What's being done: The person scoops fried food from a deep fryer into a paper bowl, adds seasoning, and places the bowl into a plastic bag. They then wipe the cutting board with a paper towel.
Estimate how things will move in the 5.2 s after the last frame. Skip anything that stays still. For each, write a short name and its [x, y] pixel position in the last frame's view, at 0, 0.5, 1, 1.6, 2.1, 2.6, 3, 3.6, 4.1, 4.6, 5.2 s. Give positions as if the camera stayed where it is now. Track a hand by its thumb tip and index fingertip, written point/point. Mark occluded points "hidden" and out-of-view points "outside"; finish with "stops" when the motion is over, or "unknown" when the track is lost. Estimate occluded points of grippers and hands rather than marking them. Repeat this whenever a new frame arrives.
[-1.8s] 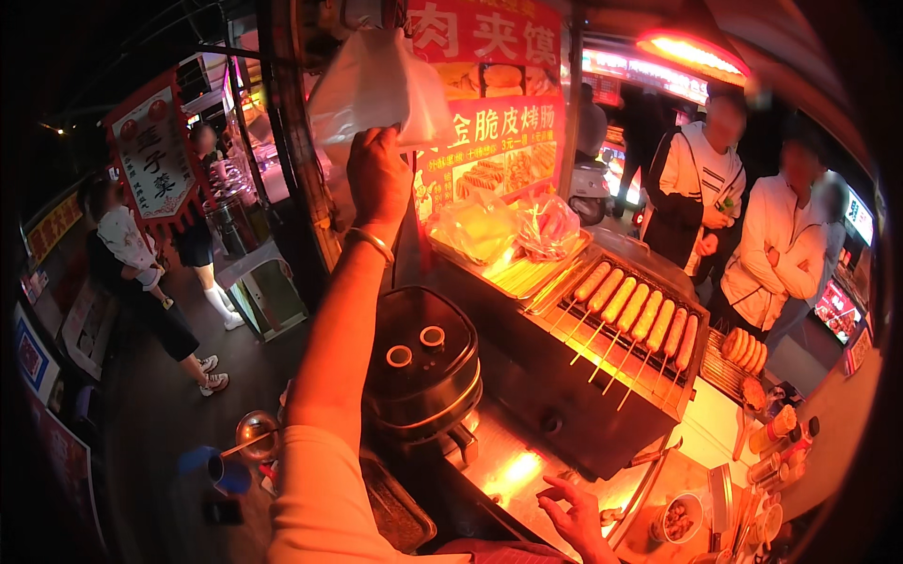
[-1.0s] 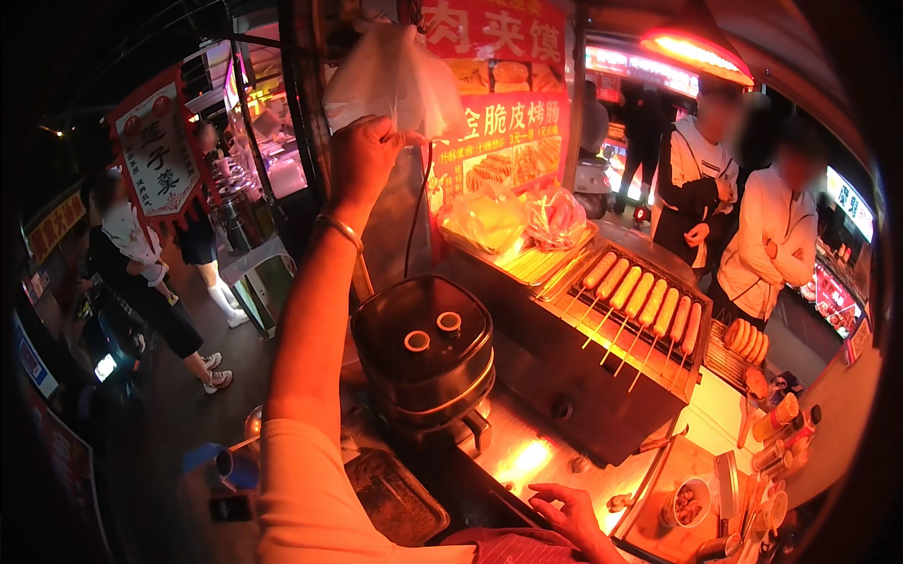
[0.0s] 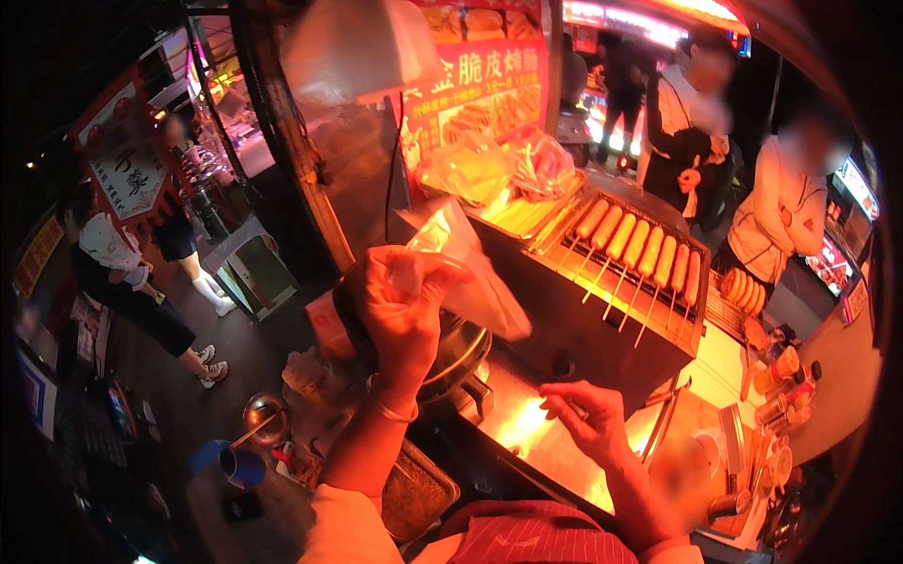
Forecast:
clear plastic bag: [466, 268] [518, 393] [554, 402] [626, 500] [651, 501] [641, 531] [650, 510] [655, 504] [648, 498] [655, 494] [676, 486]
paper bowl of fried food: [700, 458] [700, 458] [700, 458] [700, 458] [700, 458] [700, 458] [700, 458] [712, 448] [689, 475] [680, 472] [691, 469]
left hand: [449, 268]/[424, 265] [514, 362]/[513, 334] [508, 380]/[499, 351] [628, 491]/[625, 492] [589, 501]/[583, 499] [623, 505]/[624, 497] [636, 491]/[634, 484] [649, 467]/[644, 465] [664, 442]/[659, 444] [667, 446]/[663, 440] [672, 448]/[675, 433]
right hand: [553, 401]/[546, 389] [565, 400]/[526, 411] [585, 429]/[585, 435] [623, 501]/[636, 499] [699, 480]/[701, 487] [661, 522]/[670, 514] [677, 501]/[687, 494] [719, 461]/[713, 468] [701, 480]/[697, 480] [694, 479]/[694, 479] [714, 477]/[708, 483]

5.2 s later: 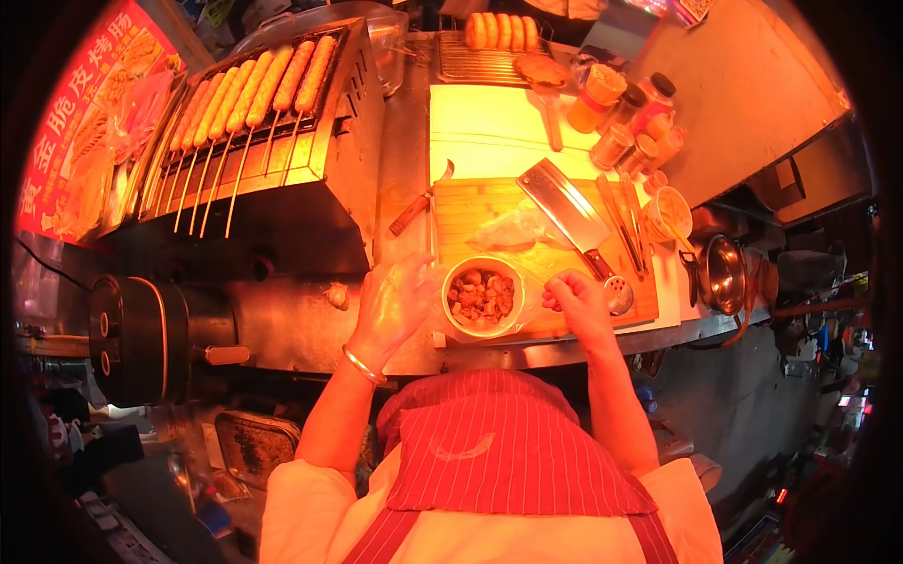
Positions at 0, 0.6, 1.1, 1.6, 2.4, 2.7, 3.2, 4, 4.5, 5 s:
clear plastic bag: [483, 321] [481, 318] [489, 303] [497, 297] [494, 308] [482, 316] [463, 315] [479, 312] [479, 312] [523, 296]
thin wooden skewer: hidden hidden hidden hidden [566, 202] [476, 264] hidden hidden hidden [517, 252]
bunch of garlic cloves: hidden hidden hidden hidden hidden hidden hidden hidden [391, 316] [509, 294]
left hand: [433, 284]/[427, 261] [438, 294]/[437, 268] [433, 306]/[421, 280] [439, 311]/[422, 290] [446, 297]/[431, 272] [450, 298]/[433, 269] [428, 305]/[410, 282] [424, 312]/[436, 289] [384, 316]/[388, 300] [504, 285]/[516, 275]
right hand: [548, 280]/[546, 289] [555, 275]/[553, 285] [609, 106]/[614, 105] [602, 98]/[606, 99] [621, 156]/[614, 148] [503, 258]/[492, 242] [555, 276]/[560, 240] [500, 368]/[493, 357] [537, 287]/[561, 254] [546, 275]/[539, 277]

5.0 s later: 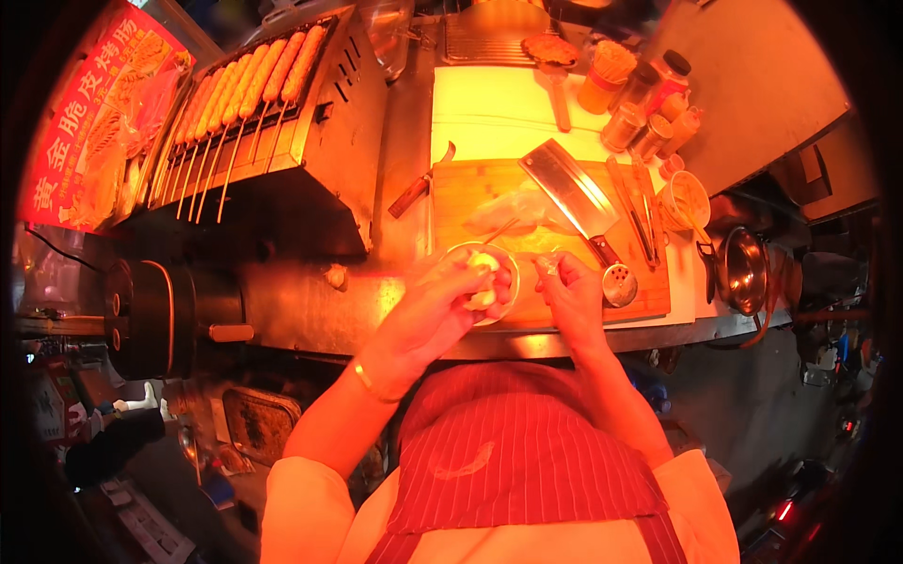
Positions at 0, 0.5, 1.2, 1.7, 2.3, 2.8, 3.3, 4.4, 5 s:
clear plastic bag: [519, 282] [520, 292] [520, 293] [448, 279] [463, 293] [469, 282] [485, 273] outside hidden
paper bowl of fried food: [483, 283] [483, 283] [483, 283] [483, 283] [483, 283] [483, 283] [485, 279] outside hidden
bunch of garlic cloves: [483, 278] [520, 195] [497, 256] [523, 289] hidden hidden hidden hidden hidden
left hand: [479, 268]/[497, 258] [494, 199]/[520, 190] [471, 271]/[499, 268] [507, 260]/[529, 262] [456, 277]/[425, 231] [453, 287]/[426, 240] [488, 241]/[484, 181] outside [454, 110]/[441, 84]
right hand: [539, 260]/[534, 262] [550, 269]/[540, 271] [541, 264]/[538, 280] [551, 262]/[549, 271] [548, 267]/[546, 280] [468, 296]/[459, 288] [496, 241]/[486, 164] outside [652, 103]/[649, 85]

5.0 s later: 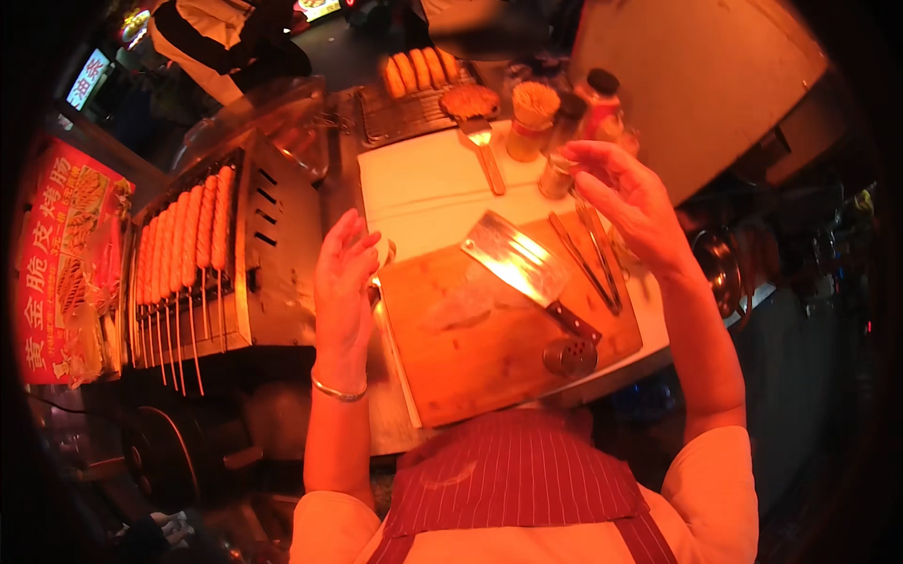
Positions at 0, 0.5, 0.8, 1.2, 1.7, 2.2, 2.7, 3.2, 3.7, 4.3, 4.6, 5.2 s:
metal seasoning shaker: [570, 357] [573, 359] [573, 355] [614, 249] [638, 256] [560, 335] [445, 398] [402, 428] [430, 450] [491, 390] [493, 385] [491, 394]
white paper towel roll: hidden hidden hidden hidden hidden [252, 524] [252, 524] [258, 508] [247, 509] [323, 491] [379, 481] [389, 489]
left hand: [370, 246]/[353, 210] [462, 392]/[456, 362] [460, 399]/[449, 370] [473, 404]/[456, 383] [477, 377]/[466, 359] [418, 424]/[407, 415] [301, 509]/[292, 503] [268, 514]/[253, 506] [256, 519]/[243, 516] [318, 496]/[317, 481] [363, 487]/[361, 463] [411, 491]/[387, 466]
right hand: [578, 184]/[572, 153] [562, 381]/[599, 323] [560, 365]/[579, 323] [632, 240]/[628, 197] [664, 246]/[651, 222] [574, 330]/[569, 281] [455, 394]/[453, 352] [407, 430]/[404, 388] [428, 458]/[449, 418] [480, 405]/[498, 372] [486, 403]/[499, 362] [425, 505]/[403, 480]

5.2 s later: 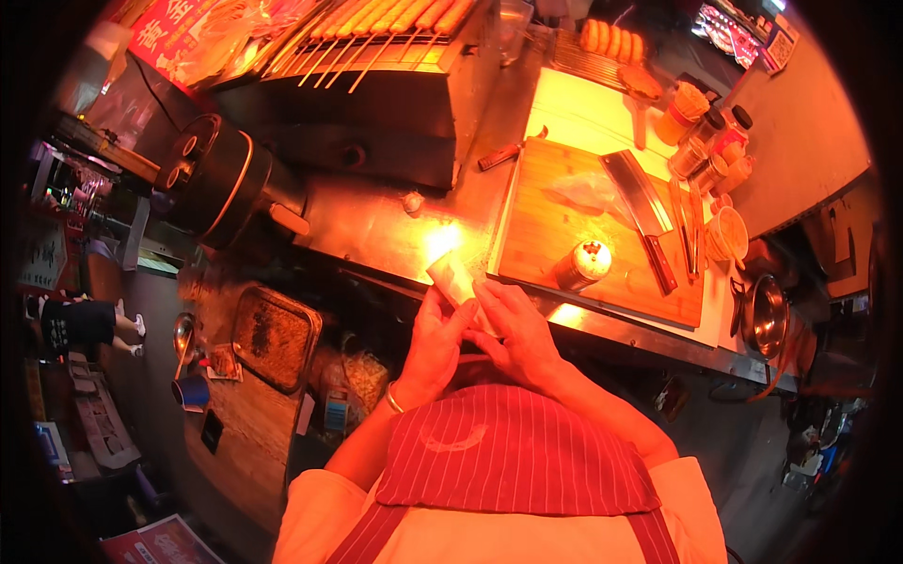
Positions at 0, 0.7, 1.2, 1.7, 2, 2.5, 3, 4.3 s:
metal seasoning shaker: [583, 264] [583, 264] [583, 264] [583, 264] [583, 264] [583, 264] [583, 264] [543, 355]
white paper towel roll: [457, 286] [363, 327] [308, 311] [229, 303] [230, 301] [229, 312] stops
white paper towel sheet: hidden [403, 290] [347, 336] [325, 302] [353, 282] [381, 305] [453, 290] [543, 300]
left hand: [475, 304]/[461, 273] [371, 316]/[377, 288] [320, 316]/[309, 302] [239, 314]/[225, 296] [235, 300]/[220, 286] [398, 327]/[417, 299] [439, 280]/[448, 267] [513, 297]/[547, 303]
right hand: [471, 335]/[478, 283] [431, 254]/[410, 245] [357, 264]/[364, 291] [327, 284]/[334, 301] [358, 279]/[358, 286] [391, 305]/[391, 298] [567, 292]/[628, 236] [539, 389]/[523, 326]

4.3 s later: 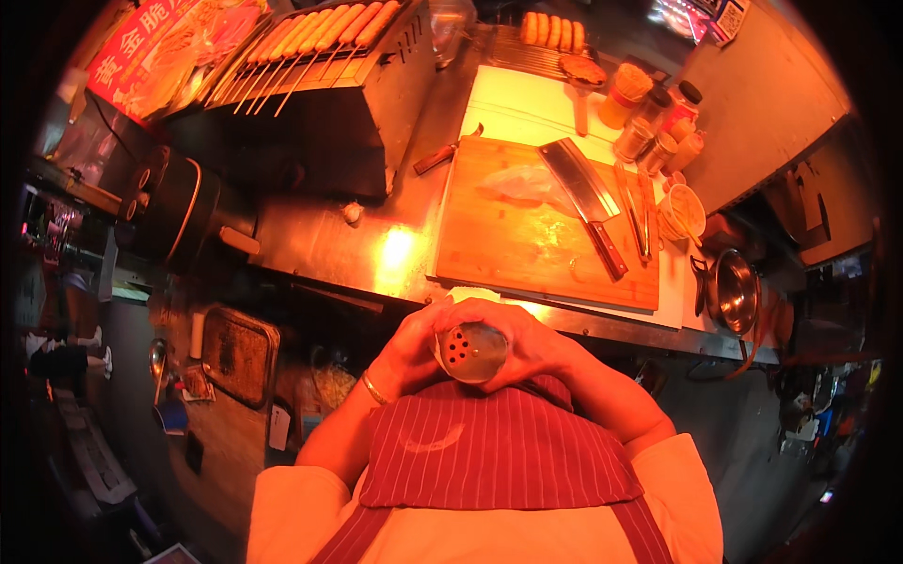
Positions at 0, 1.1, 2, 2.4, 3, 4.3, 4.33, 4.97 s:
metal seasoning shaker: [471, 351] [517, 274] [483, 280] [469, 272] [496, 252] [496, 290] [504, 281] [529, 244]
white paper towel sheet: [473, 296] [421, 279] [441, 296] [434, 280] [436, 273] [419, 273] [418, 269] [433, 261]
left hand: [441, 296]/[478, 299] [383, 272]/[396, 240] [434, 294]/[425, 249] [413, 295]/[416, 240] [424, 282]/[423, 260] [396, 273]/[412, 243] [396, 269]/[407, 233] [426, 274]/[435, 253]
right hand: [473, 386]/[446, 324] [507, 295]/[563, 226] [483, 296]/[524, 218] [463, 292]/[503, 222] [495, 261]/[537, 201] [523, 308]/[493, 230] [535, 290]/[503, 221] [575, 230]/[541, 203]

